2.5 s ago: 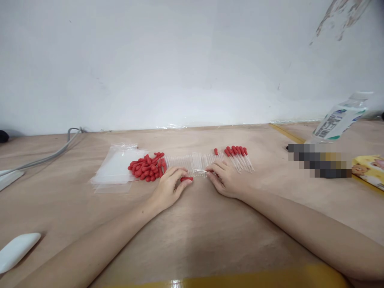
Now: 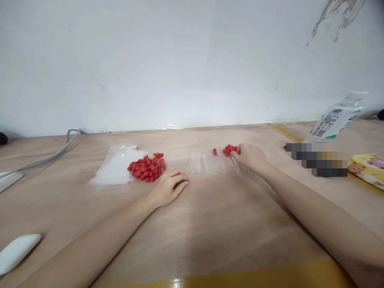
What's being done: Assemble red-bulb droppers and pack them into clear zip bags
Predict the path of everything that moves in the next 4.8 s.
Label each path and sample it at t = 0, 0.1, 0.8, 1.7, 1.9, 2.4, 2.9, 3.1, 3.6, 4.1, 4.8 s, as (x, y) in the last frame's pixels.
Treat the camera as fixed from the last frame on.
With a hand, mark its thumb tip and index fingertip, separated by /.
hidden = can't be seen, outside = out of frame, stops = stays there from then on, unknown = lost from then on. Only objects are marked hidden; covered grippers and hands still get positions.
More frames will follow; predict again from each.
red rubber bulb: hidden hidden hidden (183, 181) (184, 180) (182, 181) (186, 187) (185, 189) (185, 192) (208, 154) hidden
clear glass tube: hidden hidden (220, 153) (202, 173) (198, 179) (195, 182) (198, 185) (198, 187) (197, 190) (219, 163) hidden
left hand: (187, 181)/(190, 183) (187, 181)/(190, 183) (166, 163)/(161, 163) (182, 182)/(185, 182) (183, 183)/(185, 181) (187, 183)/(189, 182) (190, 188)/(192, 193) (191, 190)/(192, 193) (192, 193)/(194, 196) (186, 186)/(189, 176) (187, 191)/(192, 186)
right hand: (233, 153)/(237, 157) (227, 156)/(232, 160) (221, 155)/(225, 162) (209, 178)/(205, 176) (204, 184)/(201, 182) (200, 185)/(198, 186) (203, 185)/(201, 188) (202, 186)/(201, 189) (199, 189)/(204, 196) (221, 164)/(225, 170) (291, 193)/(286, 183)

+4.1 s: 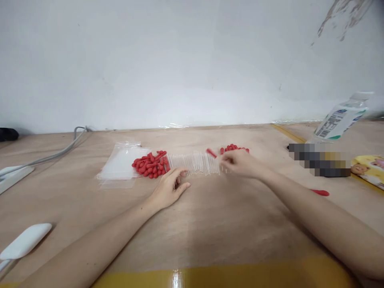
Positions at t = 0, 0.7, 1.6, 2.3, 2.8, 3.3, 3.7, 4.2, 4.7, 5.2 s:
red-bulb glass dropper: (315, 191) (315, 191) (246, 154) hidden hidden hidden hidden hidden hidden hidden
red rubber bulb: hidden hidden hidden hidden hidden (166, 145) (186, 172) (185, 175) (187, 181) (185, 184)
clear glass tube: hidden hidden hidden hidden (208, 159) (202, 166) (199, 170) (195, 175) (197, 178) (196, 182)
left hand: (189, 183)/(191, 173) (189, 187)/(194, 183) (154, 235)/(165, 202) (189, 183)/(189, 181) (165, 148)/(162, 149) (169, 150)/(173, 148) (186, 178)/(190, 172) (187, 176)/(190, 178) (190, 181)/(192, 185) (192, 185)/(193, 186)
right hand: (223, 162)/(226, 168) (292, 192)/(287, 182) (248, 152)/(247, 153) (226, 160)/(232, 164) (214, 163)/(212, 163) (210, 170)/(204, 169) (206, 173)/(201, 172) (201, 178)/(195, 179) (203, 177)/(198, 178) (203, 180)/(201, 183)

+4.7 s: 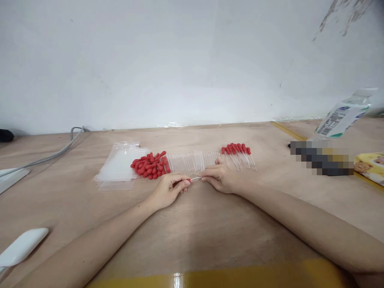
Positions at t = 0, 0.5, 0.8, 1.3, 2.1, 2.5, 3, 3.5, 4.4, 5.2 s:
red rubber bulb: (187, 182) (185, 185) (185, 185) (213, 140) hidden hidden hidden hidden hidden hidden
clear glass tube: (197, 178) (197, 182) (196, 183) (222, 150) hidden hidden hidden hidden hidden hidden
red rubber bulb: hidden hidden hidden hidden hidden hidden hidden (171, 152) (186, 173) (187, 180)
clear glass tube: hidden hidden hidden hidden hidden hidden (202, 168) (202, 167) (197, 172) (198, 178)
left hand: (190, 182)/(192, 186) (193, 186)/(193, 187) (192, 186)/(193, 186) (185, 179)/(188, 170) (187, 182)/(192, 181) (181, 172)/(177, 173) (165, 151)/(165, 149) (173, 149)/(174, 145) (191, 177)/(191, 174) (193, 182)/(195, 181)
right hand: (203, 178)/(198, 178) (203, 180)/(201, 184) (199, 182)/(203, 189) (221, 153)/(223, 159) (226, 157)/(231, 164) (225, 151)/(228, 155) (211, 171)/(203, 166) (210, 170)/(206, 169) (204, 176)/(200, 174) (205, 178)/(198, 177)

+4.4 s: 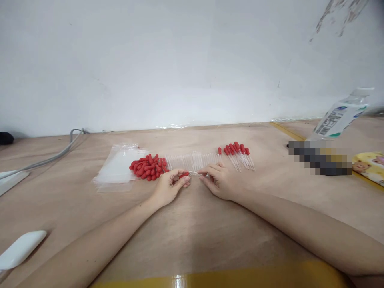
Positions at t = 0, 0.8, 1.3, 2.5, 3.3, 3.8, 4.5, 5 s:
red rubber bulb: (184, 174) (186, 181) (186, 181) (226, 149) hidden hidden hidden hidden
clear glass tube: (196, 174) (197, 179) (197, 180) (233, 161) hidden hidden hidden hidden
clear glass tube: hidden hidden hidden hidden hidden (208, 162) (199, 173) (197, 178)
left hand: (190, 178)/(189, 175) (192, 183)/(193, 182) (192, 184)/(193, 182) (191, 185)/(195, 186) (179, 172)/(177, 171) (167, 166)/(166, 165) (189, 177)/(190, 175) (190, 178)/(191, 179)
right hand: (202, 178)/(198, 175) (204, 179)/(197, 178) (203, 179)/(200, 182) (228, 153)/(233, 160) (223, 160)/(225, 162) (210, 164)/(213, 167) (204, 177)/(202, 176) (201, 179)/(197, 181)

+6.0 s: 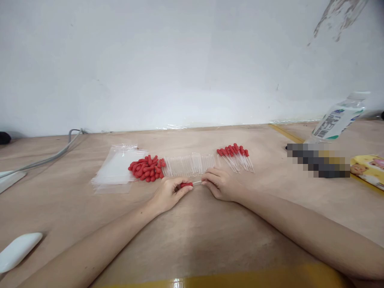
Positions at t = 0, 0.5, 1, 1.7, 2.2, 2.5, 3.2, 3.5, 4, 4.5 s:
red rubber bulb: (187, 185) (185, 183) (227, 148) hidden hidden hidden hidden hidden hidden hidden
clear glass tube: (199, 182) (197, 181) (234, 160) hidden hidden hidden hidden hidden hidden hidden
red rubber bulb: hidden hidden hidden hidden hidden (169, 156) (186, 178) (186, 176) (187, 182) (186, 183)
clear glass tube: hidden hidden hidden hidden hidden (211, 160) (200, 176) (198, 177) (198, 181) (198, 183)
left hand: (192, 186)/(193, 187) (191, 185)/(192, 183) (191, 188)/(195, 187) (192, 187)/(195, 186) (166, 162)/(161, 165) (166, 160)/(165, 160) (191, 179)/(191, 179) (190, 179)/(191, 177) (192, 183)/(194, 184) (192, 185)/(193, 185)
right hand: (205, 181)/(202, 184) (199, 182)/(200, 186) (232, 153)/(235, 159) (223, 164)/(226, 166) (217, 162)/(219, 164) (216, 162)/(217, 164) (207, 179)/(204, 180) (205, 182)/(202, 181) stops

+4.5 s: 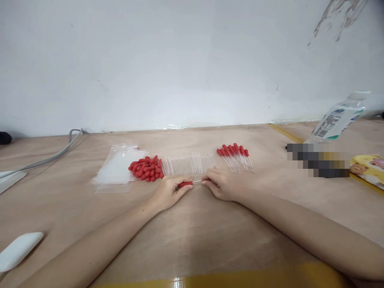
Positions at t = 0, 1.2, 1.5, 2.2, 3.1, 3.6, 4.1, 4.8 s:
red rubber bulb: (186, 183) (230, 149) (231, 149) hidden hidden hidden hidden hidden
clear glass tube: (198, 182) (237, 160) (237, 160) hidden hidden hidden hidden hidden
red rubber bulb: hidden hidden hidden hidden (180, 168) (186, 180) (186, 177) (186, 184)
clear glass tube: hidden hidden hidden hidden (201, 163) (198, 176) (197, 178) (198, 182)
left hand: (192, 185)/(193, 185) (196, 198)/(202, 186) (196, 197)/(204, 186) (177, 168)/(176, 168) (175, 171)/(175, 171) (190, 180)/(191, 181) (189, 179)/(191, 178) (192, 185)/(194, 185)
right hand: (205, 182)/(203, 184) (232, 153)/(239, 160) (231, 153)/(239, 161) (221, 163)/(224, 168) (210, 170)/(204, 166) (206, 180)/(204, 179) (203, 182)/(201, 183) (206, 182)/(203, 184)

